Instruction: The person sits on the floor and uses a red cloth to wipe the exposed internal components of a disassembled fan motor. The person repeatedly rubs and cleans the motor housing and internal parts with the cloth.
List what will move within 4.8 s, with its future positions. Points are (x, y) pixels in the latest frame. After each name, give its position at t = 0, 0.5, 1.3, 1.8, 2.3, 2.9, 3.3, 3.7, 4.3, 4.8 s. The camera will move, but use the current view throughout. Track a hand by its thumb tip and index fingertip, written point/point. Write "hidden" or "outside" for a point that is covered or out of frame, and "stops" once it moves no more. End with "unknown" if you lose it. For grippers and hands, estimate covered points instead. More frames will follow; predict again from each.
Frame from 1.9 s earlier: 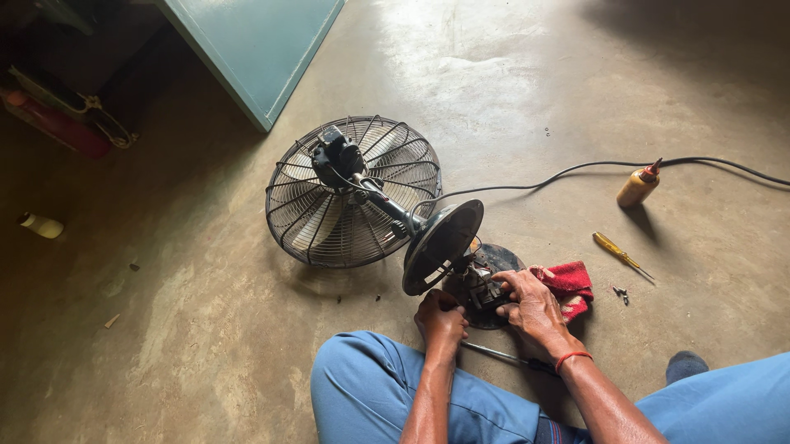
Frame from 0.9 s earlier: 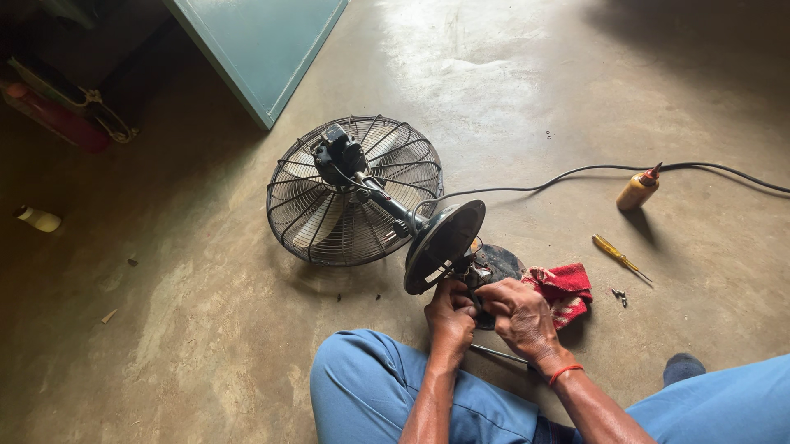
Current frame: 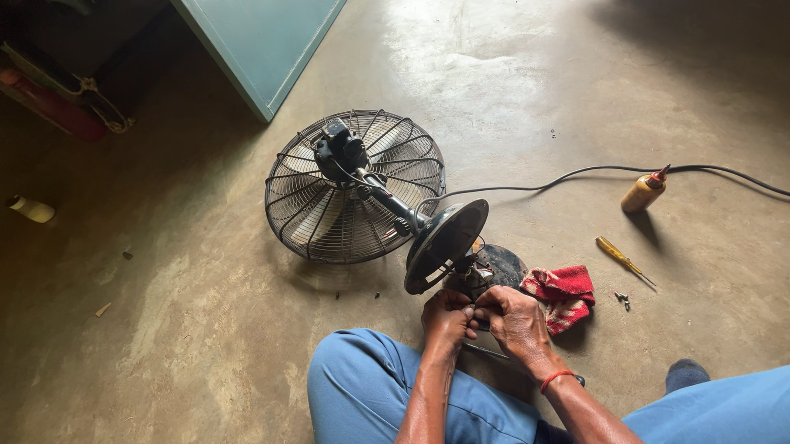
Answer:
right hand: (488, 308)/(483, 302) (491, 308)/(486, 299) (490, 309)/(484, 299) (475, 310)/(483, 303) (476, 311)/(483, 302) (479, 311)/(482, 299) (482, 311)/(482, 299) (470, 315)/(480, 302) (473, 310)/(481, 301) (477, 312)/(482, 298)

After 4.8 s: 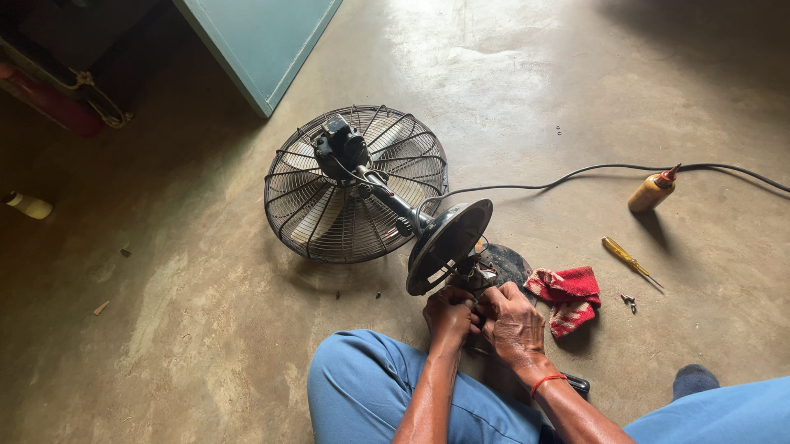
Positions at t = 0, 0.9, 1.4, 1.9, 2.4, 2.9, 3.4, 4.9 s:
right hand: (479, 315)/(485, 300) (493, 309)/(487, 297) (494, 301)/(491, 293) (497, 296)/(496, 291) (495, 299)/(493, 292) (495, 301)/(492, 295) (497, 307)/(487, 295) (496, 322)/(481, 298)

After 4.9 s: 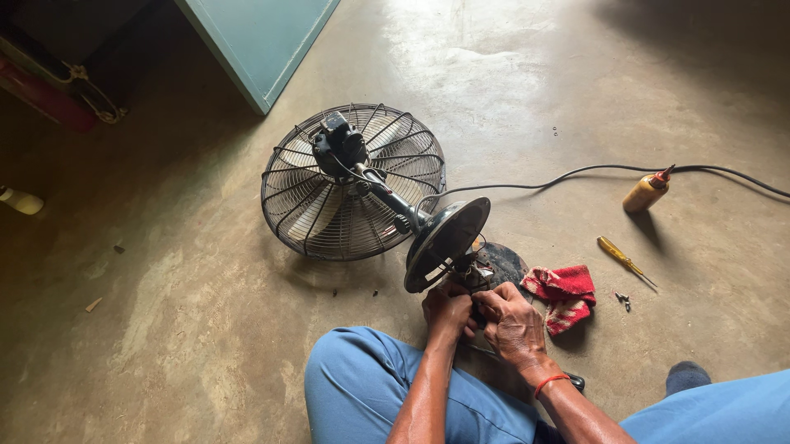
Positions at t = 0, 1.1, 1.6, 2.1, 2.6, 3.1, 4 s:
right hand: (492, 319)/(477, 296) (506, 311)/(501, 278) stops

